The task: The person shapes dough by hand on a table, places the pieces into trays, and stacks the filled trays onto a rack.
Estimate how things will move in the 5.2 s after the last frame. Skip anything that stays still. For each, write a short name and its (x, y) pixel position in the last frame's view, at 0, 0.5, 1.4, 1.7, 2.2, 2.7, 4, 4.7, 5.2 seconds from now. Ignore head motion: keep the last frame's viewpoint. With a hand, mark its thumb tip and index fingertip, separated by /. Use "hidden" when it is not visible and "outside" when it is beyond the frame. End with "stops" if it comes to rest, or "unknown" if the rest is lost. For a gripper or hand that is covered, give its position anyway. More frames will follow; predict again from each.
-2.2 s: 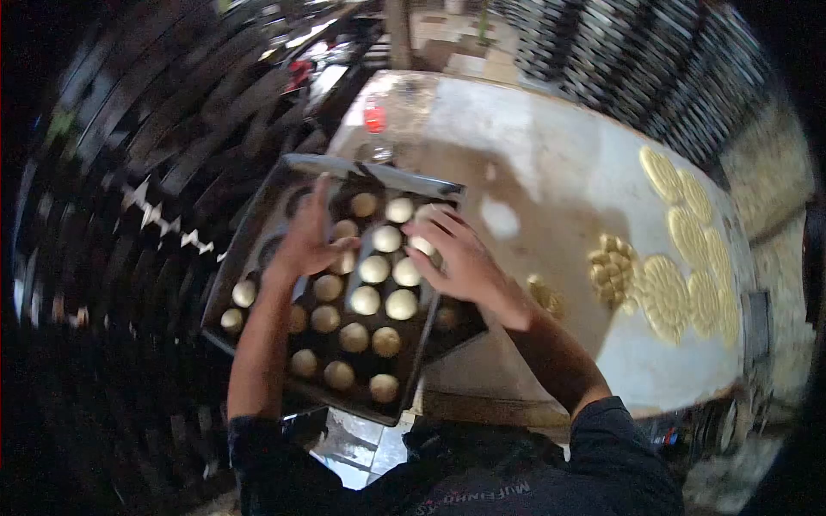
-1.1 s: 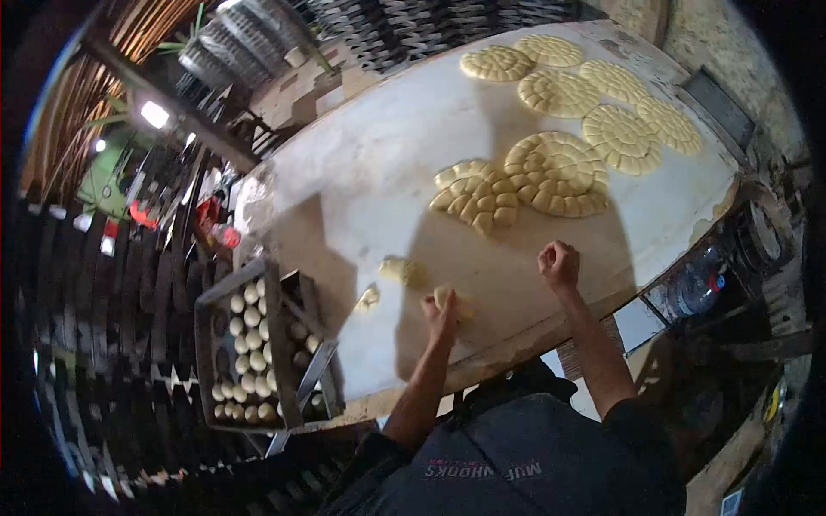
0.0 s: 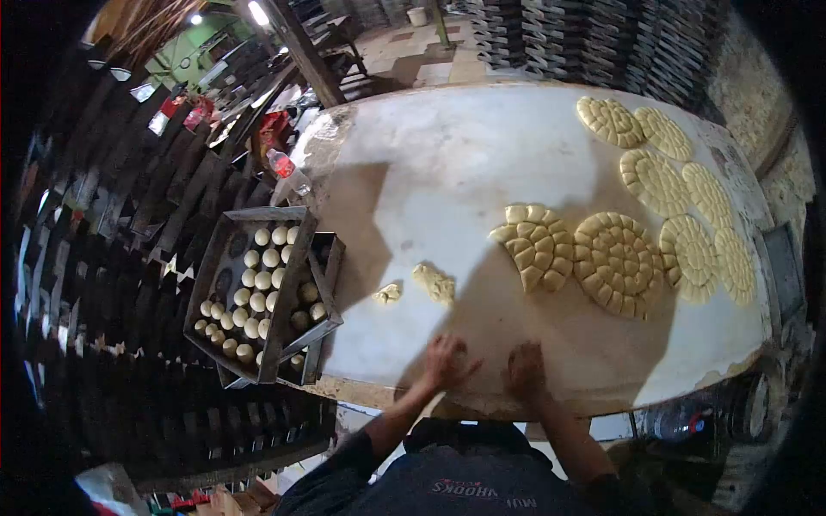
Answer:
dough ball 2: hidden hidden (397, 285) (234, 272) hidden hidden hidden hidden (238, 271)
dough ball 3: hidden hidden hidden hidden hidden (506, 239) (434, 317) hidden hidden
dough ball 4: hidden hidden hidden hidden hidden hidden (537, 341) (553, 354) hidden
left hand: (472, 365)/(461, 352) (464, 364)/(459, 357) (215, 307)/(207, 290) (230, 302)/(221, 286) (467, 343)/(467, 331) (527, 235)/(496, 232) (460, 329)/(449, 321) (432, 369)/(431, 364) (413, 356)/(413, 342)
right hand: (507, 368)/(516, 356) (514, 360)/(520, 354) (357, 287)/(369, 276) (221, 285)/(217, 276) (505, 325)/(512, 325) (584, 350)/(588, 351) (526, 335)/(538, 327) (546, 351)/(550, 345) (522, 337)/(522, 341)

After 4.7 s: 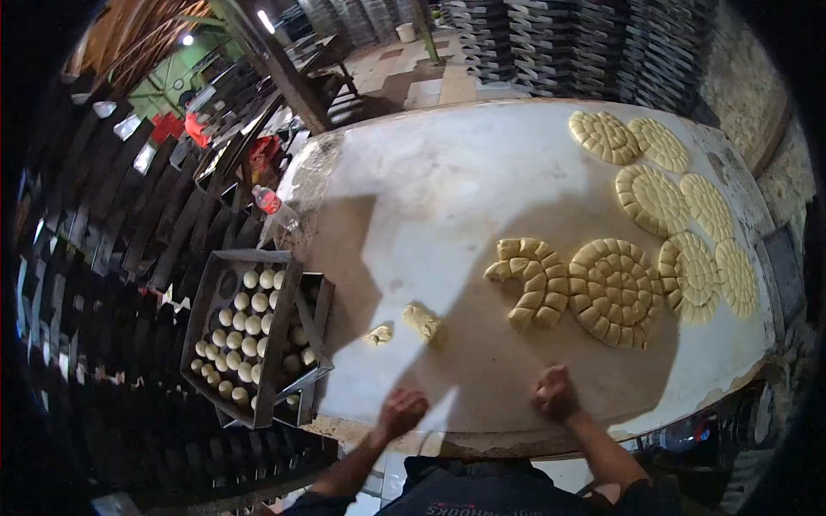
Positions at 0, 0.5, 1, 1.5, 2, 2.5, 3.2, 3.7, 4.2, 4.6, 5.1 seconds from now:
dough ball 3: hidden hidden (349, 398) (402, 379) hidden hidden hidden hidden (201, 327) stops
dough ball 4: (547, 393) hidden hidden hidden hidden (558, 418) (544, 356) (433, 335) (210, 329) stops
left hand: (425, 409)/(424, 404) (406, 398)/(405, 384) (343, 398)/(354, 398) (403, 387)/(403, 373) (516, 410)/(515, 406) (441, 420)/(442, 399) (431, 358)/(429, 354) (203, 356)/(205, 343) (163, 343)/(152, 325) (466, 361)/(475, 337) (514, 263)/(510, 266)
right hand: (541, 388)/(544, 382) (516, 377)/(516, 380) (353, 394)/(358, 391) (422, 363)/(424, 363) (522, 394)/(534, 390) (546, 426)/(552, 418) (533, 352)/(539, 352) (416, 327)/(426, 322) (207, 325)/(197, 319) (514, 357)/(519, 359) (578, 366)/(584, 366)

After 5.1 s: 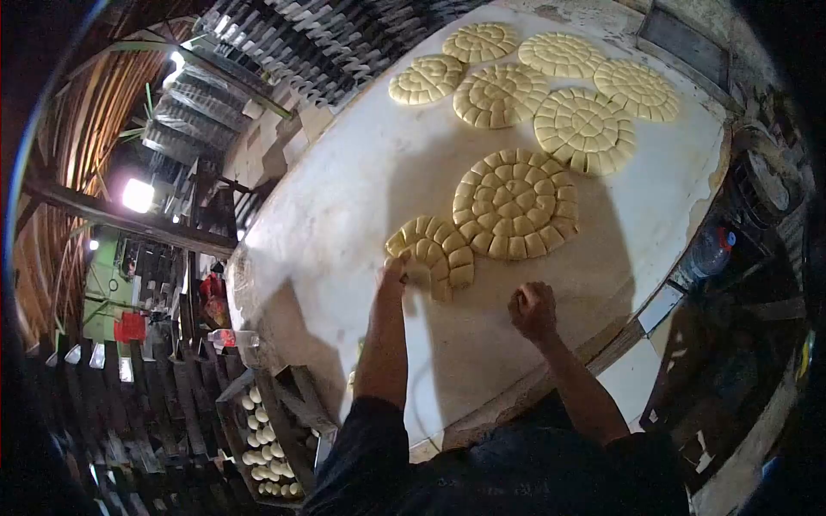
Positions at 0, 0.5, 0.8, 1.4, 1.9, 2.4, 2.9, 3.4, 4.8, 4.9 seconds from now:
dough ball 5: (407, 268) (397, 416) (362, 441) hidden hidden hidden (226, 457) hidden hidden hidden
dough ball 6: hidden (441, 373) (508, 353) (520, 338) (528, 327) (355, 401) (230, 429) hidden hidden hidden
dough ball 8: hidden hidden hidden hidden hidden hidden hidden hidden (430, 398) (468, 381)
left hand: (408, 252)/(409, 255) (413, 402)/(410, 388) (386, 423)/(384, 420) (451, 422)/(448, 410) (424, 416)/(420, 416) (413, 447)/(407, 429) (249, 445)/(234, 433) (360, 456)/(343, 450) (393, 416)/(395, 411) (379, 423)/(384, 420)
right hand: (515, 299)/(520, 295) (422, 400)/(429, 388) (482, 371)/(498, 358) (507, 381)/(498, 368) (504, 333)/(506, 326) (505, 322)/(510, 323) (216, 456)/(207, 448) (301, 373)/(305, 370) (422, 397)/(433, 385) (462, 377)/(473, 364)

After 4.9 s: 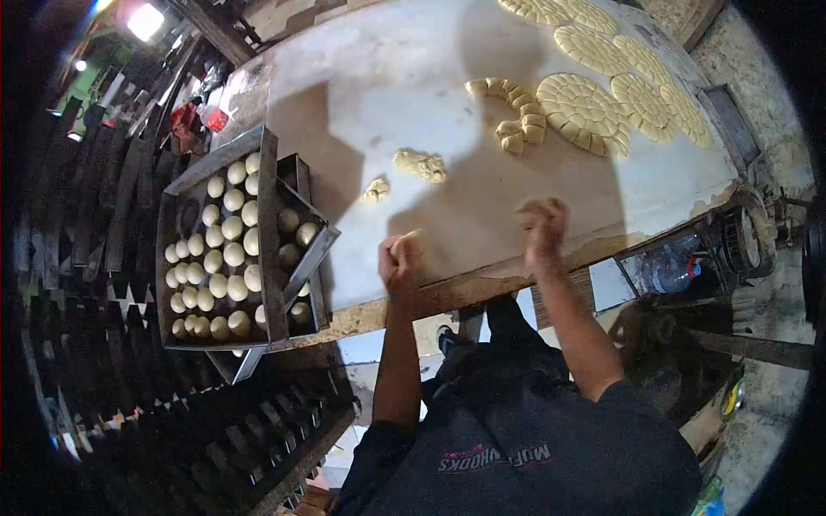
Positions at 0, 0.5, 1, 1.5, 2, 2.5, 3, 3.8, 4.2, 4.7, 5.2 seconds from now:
dough ball 7: (403, 245) hidden hidden hidden (364, 238) hidden hidden hidden hidden hidden (187, 222)
dough ball 8: (533, 214) (536, 202) (538, 191) (540, 180) hidden hidden hidden (564, 191) (574, 186) (586, 206) (187, 194)
left hand: (401, 242)/(403, 243) (487, 219)/(474, 207) (484, 207)/(476, 203) (450, 211)/(449, 203) (361, 224)/(359, 209) (415, 244)/(418, 243) (533, 200)/(528, 184) (440, 207)/(433, 202) (428, 229)/(424, 222) (379, 291)/(382, 266) (196, 225)/(176, 206)
right hand: (536, 203)/(541, 200) (526, 200)/(534, 191) (543, 181)/(542, 177) (531, 169)/(534, 168) (379, 232)/(379, 234) (431, 179)/(432, 171) (528, 178)/(535, 183) (562, 183)/(564, 173) (561, 179)/(567, 175) (559, 184)/(566, 191) (172, 201)/(167, 189)

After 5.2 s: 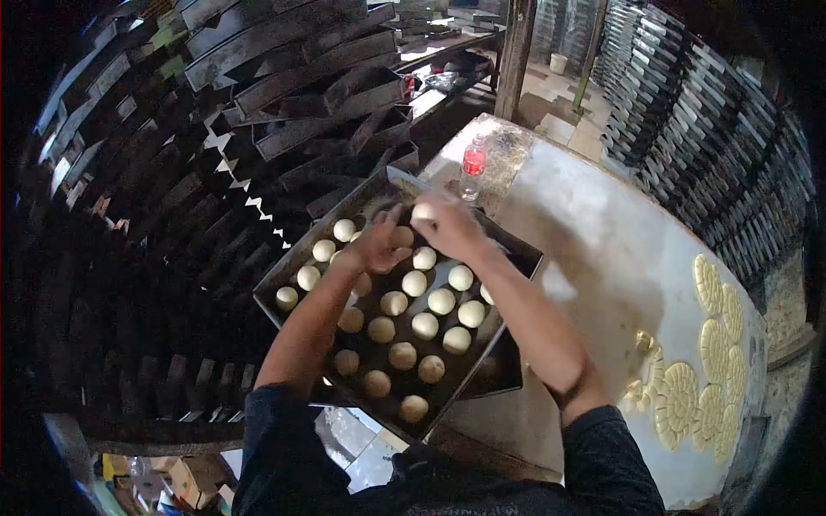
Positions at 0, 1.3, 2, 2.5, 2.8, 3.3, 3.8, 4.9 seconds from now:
dough ball 9: hidden (594, 437) (543, 430) hidden hidden hidden (365, 207) hidden
dough ball 10: hidden hidden (621, 475) (621, 458) (610, 461) (591, 402) (536, 280) hidden
left hand: (407, 251)/(402, 209) (590, 423)/(587, 413) (538, 435)/(540, 422) (538, 427)/(538, 422) (543, 433)/(545, 425) (538, 447)/(549, 435) (362, 220)/(372, 199) (656, 400)/(643, 386)
right hand: (426, 221)/(430, 204) (614, 445)/(615, 443) (623, 470)/(633, 467) (626, 456)/(630, 452) (624, 451)/(627, 447) (626, 446)/(626, 446) (538, 287)/(540, 263) (638, 462)/(639, 465)

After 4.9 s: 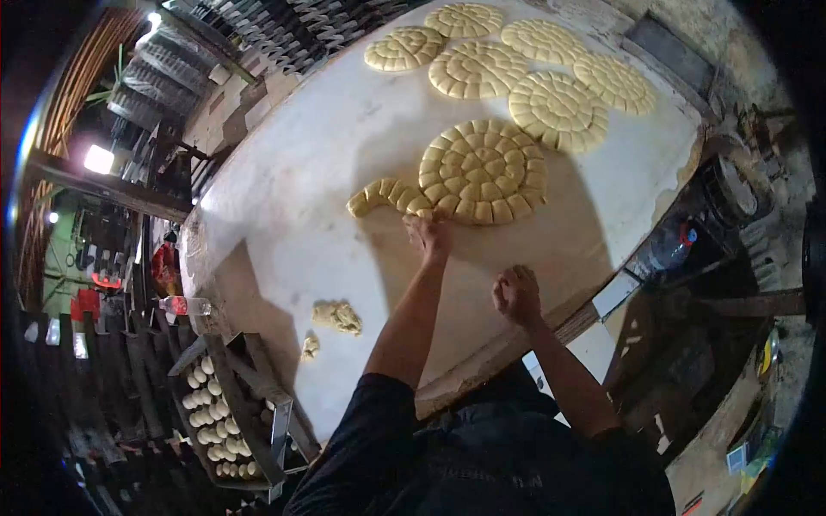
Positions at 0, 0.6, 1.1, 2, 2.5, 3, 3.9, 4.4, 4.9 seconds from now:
dough ball 11: (421, 227) (369, 386) (337, 394) hidden hidden hidden hidden hidden hidden
dough ball 12: hidden (390, 371) (507, 315) (477, 291) (491, 290) (172, 390) hidden hidden hidden
left hand: (440, 212)/(415, 222) (367, 390)/(359, 381) (361, 384)/(344, 382) (374, 378)/(364, 374) (371, 422)/(358, 401) (189, 393)/(183, 382) (256, 474)/(246, 478) (268, 501)/(251, 503) outside
right hand: (499, 283)/(505, 282) (393, 373)/(389, 365) (495, 308)/(502, 294) (466, 289)/(467, 280) (491, 295)/(503, 296) (173, 392)/(164, 382) (250, 456)/(226, 441) (201, 504)/(189, 498) unknown

